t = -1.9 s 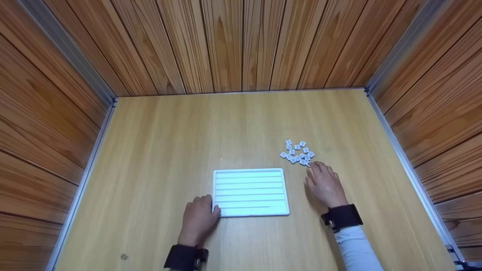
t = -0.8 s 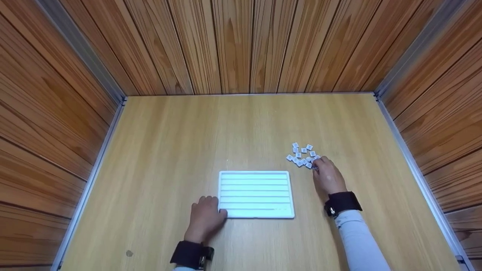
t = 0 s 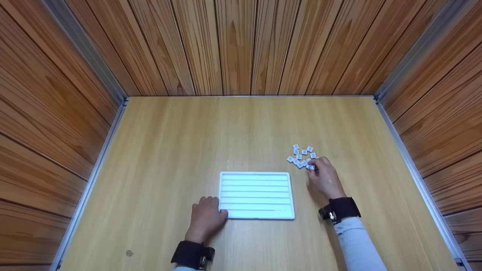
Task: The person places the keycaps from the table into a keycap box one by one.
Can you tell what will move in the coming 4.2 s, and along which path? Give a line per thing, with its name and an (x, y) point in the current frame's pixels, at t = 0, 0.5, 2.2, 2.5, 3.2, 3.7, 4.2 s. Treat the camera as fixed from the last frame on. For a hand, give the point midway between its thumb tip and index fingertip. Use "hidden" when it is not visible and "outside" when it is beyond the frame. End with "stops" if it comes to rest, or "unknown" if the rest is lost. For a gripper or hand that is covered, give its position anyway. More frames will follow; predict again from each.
small white keycap: (312, 168) (293, 167) (237, 173) (229, 174) (224, 176) stops
right hand: (314, 168) (294, 168) (240, 174) (234, 175) (226, 177) (226, 177) (230, 175)

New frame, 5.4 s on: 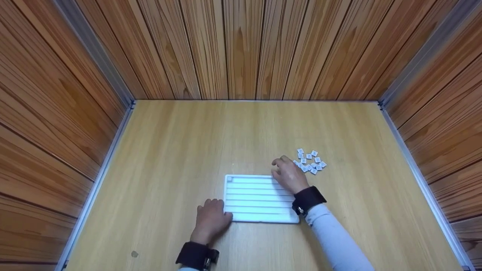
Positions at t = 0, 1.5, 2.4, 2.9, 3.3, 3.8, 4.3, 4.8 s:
small white keycap: (313, 171) (312, 170) (309, 170) (308, 170) (303, 172) (296, 171) (285, 170) (271, 171)
right hand: (276, 169) (316, 171) (311, 170) (310, 170) (306, 172) (296, 171) (285, 171) (272, 173)

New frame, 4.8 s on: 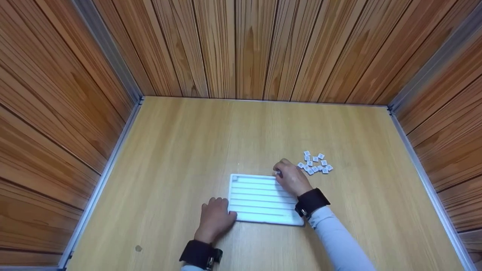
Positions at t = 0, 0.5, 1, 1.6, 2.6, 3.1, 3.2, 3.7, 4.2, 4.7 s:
small white keycap: (277, 172) (260, 174) (243, 177) stops
right hand: (278, 174) (262, 176) (247, 178) (243, 180) (244, 179) (252, 175) (255, 174) (279, 172) (302, 170) (323, 170)

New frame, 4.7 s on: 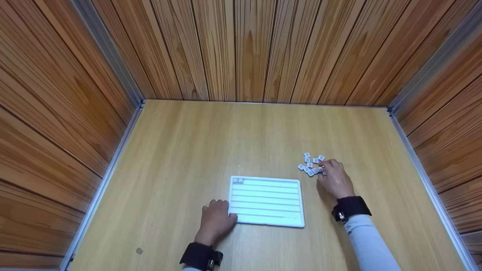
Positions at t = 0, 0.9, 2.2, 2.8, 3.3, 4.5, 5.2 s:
small white keycap: (329, 169) (330, 170) (326, 168) (318, 168) (307, 169) (287, 172) (271, 176)
right hand: (323, 171) (333, 171) (330, 168) (320, 168) (310, 169) (288, 174) (273, 176)

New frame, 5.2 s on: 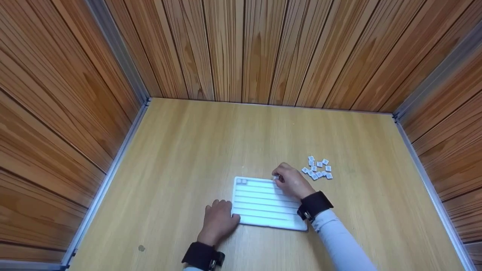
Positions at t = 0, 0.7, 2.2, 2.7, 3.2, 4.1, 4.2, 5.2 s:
small white keycap: (275, 178) (254, 181) (249, 181) stops
right hand: (277, 179) (257, 182) (252, 182) (262, 180) (276, 179) (308, 176) (312, 177) (330, 176)

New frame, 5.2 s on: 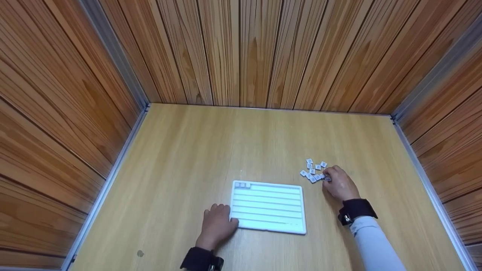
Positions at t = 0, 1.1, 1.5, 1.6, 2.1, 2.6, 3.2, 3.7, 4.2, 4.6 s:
small white keycap: (328, 179) (330, 177) (327, 176) (326, 175) (317, 173) (313, 175) (304, 176) (292, 178) (276, 179) (265, 180)
right hand: (328, 178) (332, 178) (330, 175) (328, 175) (319, 174) (316, 176) (306, 178) (294, 179) (279, 180) (268, 182)

